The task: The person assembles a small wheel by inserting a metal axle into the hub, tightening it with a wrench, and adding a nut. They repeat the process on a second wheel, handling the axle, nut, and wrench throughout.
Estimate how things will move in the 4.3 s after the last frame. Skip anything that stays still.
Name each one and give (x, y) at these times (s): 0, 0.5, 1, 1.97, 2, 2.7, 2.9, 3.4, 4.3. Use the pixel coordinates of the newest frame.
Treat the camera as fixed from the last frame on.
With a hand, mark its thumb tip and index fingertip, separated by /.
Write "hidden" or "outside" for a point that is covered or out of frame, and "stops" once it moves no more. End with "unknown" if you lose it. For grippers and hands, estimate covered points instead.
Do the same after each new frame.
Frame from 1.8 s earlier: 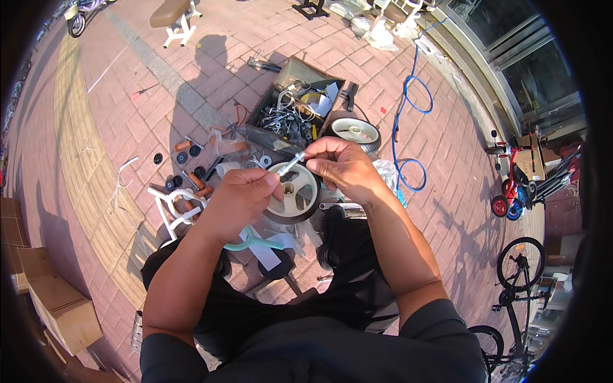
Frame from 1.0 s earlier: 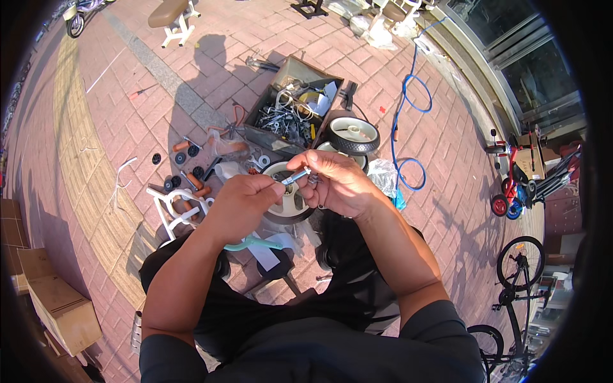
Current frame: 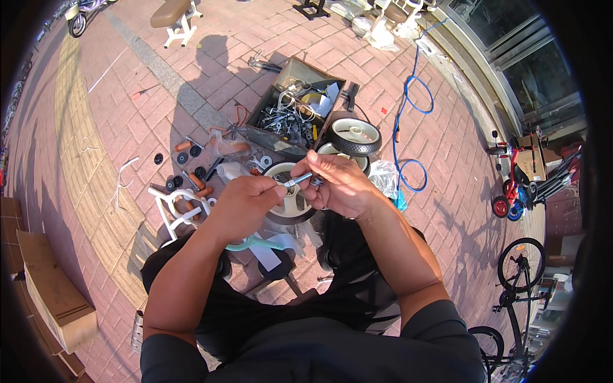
metal axle bolt: (291, 183) (288, 187) (300, 177) (299, 172) (299, 172) (326, 160) (331, 179) (340, 182) (330, 183)
black plastic hub cap: (182, 158) (182, 158) (182, 158) (182, 158) (182, 158) (182, 158) (182, 158) (182, 158) (204, 156)
left hand: (281, 191)/(278, 203) (278, 177)/(293, 189) (282, 181)/(292, 198) (276, 178)/(293, 195) (276, 178)/(293, 195) (246, 155)/(252, 164) (210, 182)/(207, 181) (207, 189)/(203, 172) (203, 158)/(202, 156)
right hand: (308, 161)/(295, 173) (292, 183)/(291, 181) (320, 152)/(317, 155) (308, 155)/(298, 165) (309, 155)/(299, 165) (337, 140)/(327, 151) (343, 157)/(334, 171) (346, 163)/(344, 183) (338, 167)/(330, 185)

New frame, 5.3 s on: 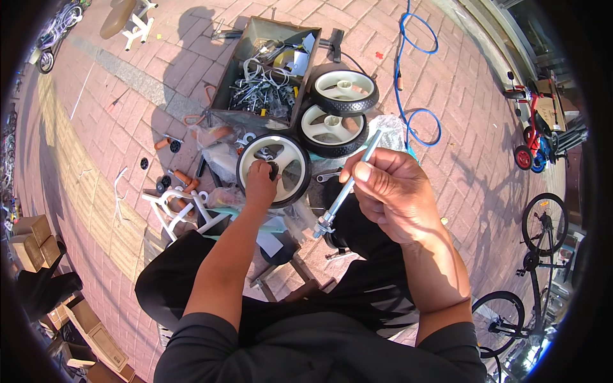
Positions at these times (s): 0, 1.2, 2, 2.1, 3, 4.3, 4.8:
metal axle bolt: (348, 186) (348, 183) (259, 235) (252, 240) hidden (223, 202) (232, 213)
cream wheel with black tire: (273, 169) (274, 170) (221, 146) (216, 160) (217, 187) (183, 215) (216, 250)
black plastic hub cap: (272, 170) (273, 168) (215, 191) (211, 211) hidden (195, 250) (190, 257)
black plastic hub cap: hidden hidden (211, 233) (209, 249) hidden hidden hidden
left hand: (276, 176)/(271, 170) (270, 162)/(270, 173) (219, 175)/(209, 147) (219, 189)/(204, 157) (230, 213)/(209, 184) (166, 184)/(175, 155) (232, 220)/(245, 203)
right hand: (359, 163)/(342, 176) (355, 160)/(340, 178) (248, 228)/(265, 234) (239, 233)/(257, 239) (250, 209)/(233, 197) (234, 221)/(226, 211) (228, 230)/(235, 224)

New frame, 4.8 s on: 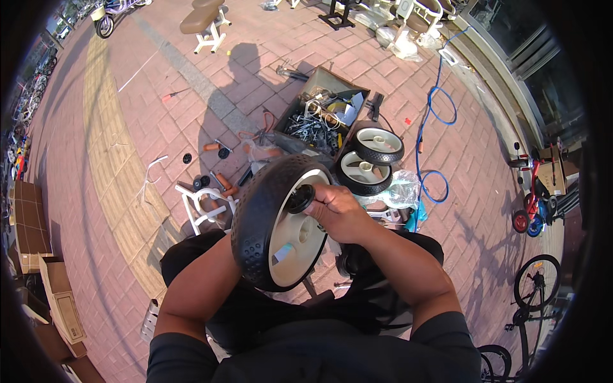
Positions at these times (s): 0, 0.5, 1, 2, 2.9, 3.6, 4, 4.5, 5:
metal axle bolt: (309, 195) (313, 204) (317, 214) (311, 204) hidden hidden (335, 187) (333, 173) (329, 174)
cream wheel with black tire: (284, 222) (275, 209) (277, 211) (278, 199) (302, 187) (303, 193) (292, 184) (283, 177) (277, 175)
black plastic hub cap: (300, 198) (301, 219) (297, 207) hidden hidden hidden hidden (316, 171) (311, 174)
left hand: (303, 203)/(312, 196) (284, 181)/(292, 180) (300, 189)/(302, 178) (270, 164)/(286, 163) (286, 193)/(285, 146) (275, 209)/(285, 162) (282, 192)/(290, 172) (284, 200)/(285, 168) (275, 197)/(275, 157)
right hand: (302, 207)/(305, 206) (306, 225)/(315, 229) (321, 230)/(308, 215) (314, 211)/(314, 211) (326, 194)/(317, 178) (327, 199)/(320, 190) (346, 174)/(330, 178) (365, 169)/(342, 166) (365, 169)/(346, 167)

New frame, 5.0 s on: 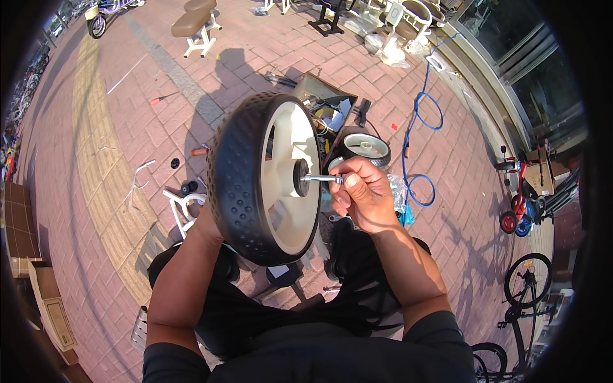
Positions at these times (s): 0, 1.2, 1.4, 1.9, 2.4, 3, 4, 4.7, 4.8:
metal axle bolt: (319, 178) (316, 185) (303, 186) (298, 186) (287, 188) (277, 188) (318, 196) (325, 195) (325, 196)
cream wheel with black tire: (267, 179) (324, 183) (325, 181) (331, 184) (323, 182) (317, 180) (275, 186) (277, 179) (280, 181)
black plastic hub cap: (301, 178) hidden hidden hidden hidden hidden (309, 192) (311, 190) (314, 192)
left hand: (265, 202)/(265, 162) (285, 211)/(279, 160) (280, 208)/(279, 163) (290, 216)/(281, 164) (289, 210)/(284, 164) (290, 202)/(280, 169) (268, 203)/(269, 171) (267, 196)/(268, 167) (266, 196)/(267, 167)
right hand: (354, 173)/(336, 171) (332, 175)/(320, 181) (340, 165)/(324, 173) (350, 170)/(334, 165) (358, 167)/(331, 157) (330, 180)/(322, 169) (332, 193)/(318, 206) (309, 212)/(321, 172) (306, 214)/(320, 171)

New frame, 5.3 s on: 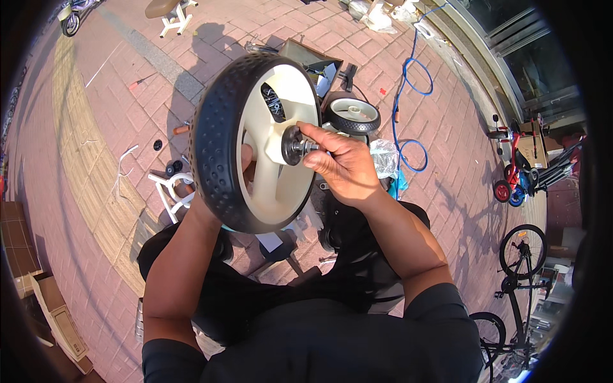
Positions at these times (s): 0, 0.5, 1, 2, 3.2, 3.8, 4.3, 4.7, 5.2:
metal axle bolt: (308, 146) (278, 122) (218, 131) (258, 114) (264, 111) (309, 152) (310, 147) (318, 156) (316, 158)
cream wheel with black tire: (257, 143) (233, 134) (200, 136) (215, 122) (293, 159) (284, 163) (282, 153) (287, 159) (287, 162)
black plastic hub cap: (293, 146) (265, 123) (211, 132) (246, 117) (272, 123) hidden hidden hidden hidden
left hand: (249, 147)/(256, 129) (217, 132)/(235, 121) (183, 151)/(198, 137) (199, 127)/(217, 111) (221, 154)/(222, 153) (275, 162)/(285, 155) (274, 156)/(281, 144) (275, 160)/(284, 149) (280, 163)/(289, 150)
right hand: (304, 157)/(301, 126) (332, 135)/(330, 143) (309, 194)/(311, 197) (307, 157)/(304, 157) (314, 167)/(302, 168) (333, 142)/(321, 167) (343, 166)/(327, 160) (333, 160)/(327, 150) (324, 174)/(321, 153)

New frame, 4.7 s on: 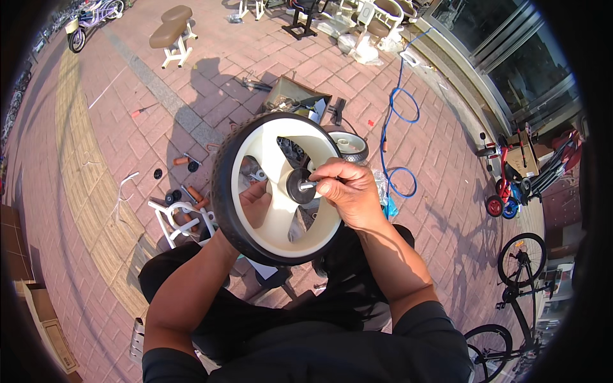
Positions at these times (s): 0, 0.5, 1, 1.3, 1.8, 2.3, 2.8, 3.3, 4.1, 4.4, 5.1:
metal axle bolt: (307, 185) (306, 187) (301, 166) (288, 157) (288, 163) (288, 165) (292, 168) (293, 167) (299, 172) (301, 176) (303, 179)
cream wheel with black tire: (280, 189) (280, 190) (273, 174) (259, 167) (260, 173) (262, 174) (265, 175) (266, 175) (270, 178) stops
black plastic hub cap: (301, 186) (301, 186) (294, 167) (281, 159) (281, 166) (283, 167) (286, 169) (286, 168) (293, 173) (295, 176) (297, 179)
small metal nut: hidden hidden (336, 170) (333, 167) (329, 161) hidden hidden hidden hidden hidden (310, 178)
left hand: (269, 189)/(277, 179) (274, 192)/(282, 180) (261, 175)/(270, 164) (248, 166)/(254, 155) (254, 177)/(261, 167) (254, 179)/(261, 168) (254, 183)/(268, 168) (257, 179)/(265, 167) (261, 184)/(272, 174) (263, 187)/(276, 173) (263, 189)/(277, 176)
right hand: (319, 186)/(313, 177) (311, 198)/(308, 180) (350, 150)/(314, 143) (325, 143)/(305, 138) (332, 171)/(312, 144) (335, 155)/(321, 141) (327, 151)/(313, 147) (327, 154)/(312, 146) (305, 176)/(303, 162) (309, 183)/(307, 169) (312, 184)/(309, 170)

